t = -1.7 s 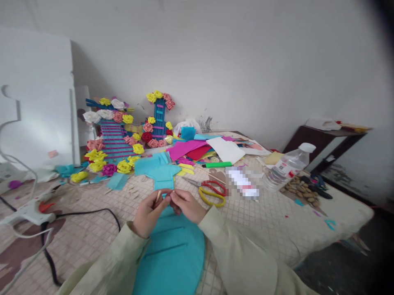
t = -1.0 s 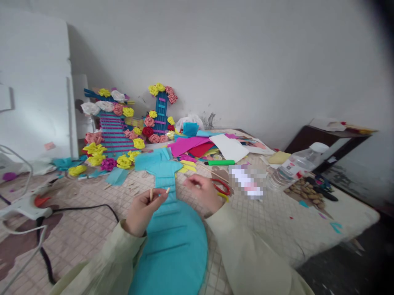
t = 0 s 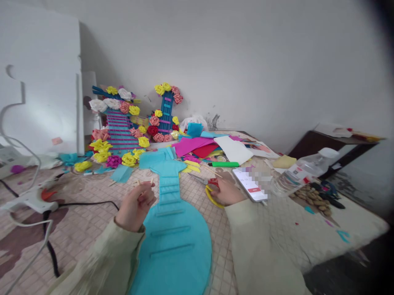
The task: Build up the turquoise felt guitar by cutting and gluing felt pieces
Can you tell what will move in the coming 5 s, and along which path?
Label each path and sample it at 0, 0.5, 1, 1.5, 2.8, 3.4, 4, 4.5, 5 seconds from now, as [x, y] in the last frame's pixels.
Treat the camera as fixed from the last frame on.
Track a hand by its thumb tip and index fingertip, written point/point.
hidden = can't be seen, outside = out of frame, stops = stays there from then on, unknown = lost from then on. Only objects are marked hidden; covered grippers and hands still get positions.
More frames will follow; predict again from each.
red and yellow handled scissors: [209, 188] [211, 177] [187, 197] [187, 198] [200, 183] [183, 203] [184, 202] [186, 202] [210, 181]
small wooden stick: [151, 182] [152, 179] [156, 184] [156, 186] [133, 173] [155, 193] [155, 193] [156, 193] hidden
left hand: [155, 183]/[150, 189] [153, 183]/[149, 183] [157, 188]/[158, 183] [159, 190]/[160, 186] [133, 178]/[139, 176] [157, 195]/[162, 201] [158, 197]/[162, 203] [159, 198]/[158, 208] [158, 191]/[163, 187]
right hand: [213, 193]/[213, 182] [200, 184]/[207, 171] [182, 213]/[188, 186] [180, 214]/[184, 193] [188, 192]/[194, 181] [177, 220]/[183, 193] [177, 222]/[183, 194] [179, 216]/[188, 199] [206, 186]/[211, 179]

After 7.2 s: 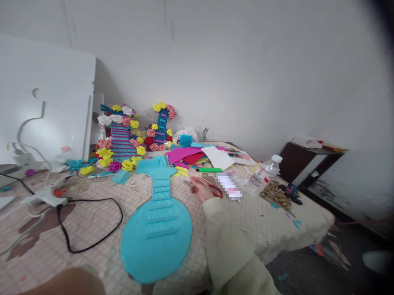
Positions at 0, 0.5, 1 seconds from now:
right hand: [193, 180]/[192, 179] [193, 179]/[192, 181] [206, 175]/[193, 175]

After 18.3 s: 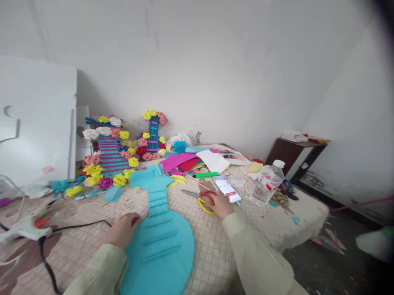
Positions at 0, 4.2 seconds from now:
left hand: [140, 218]/[141, 221] [149, 213]/[147, 220]

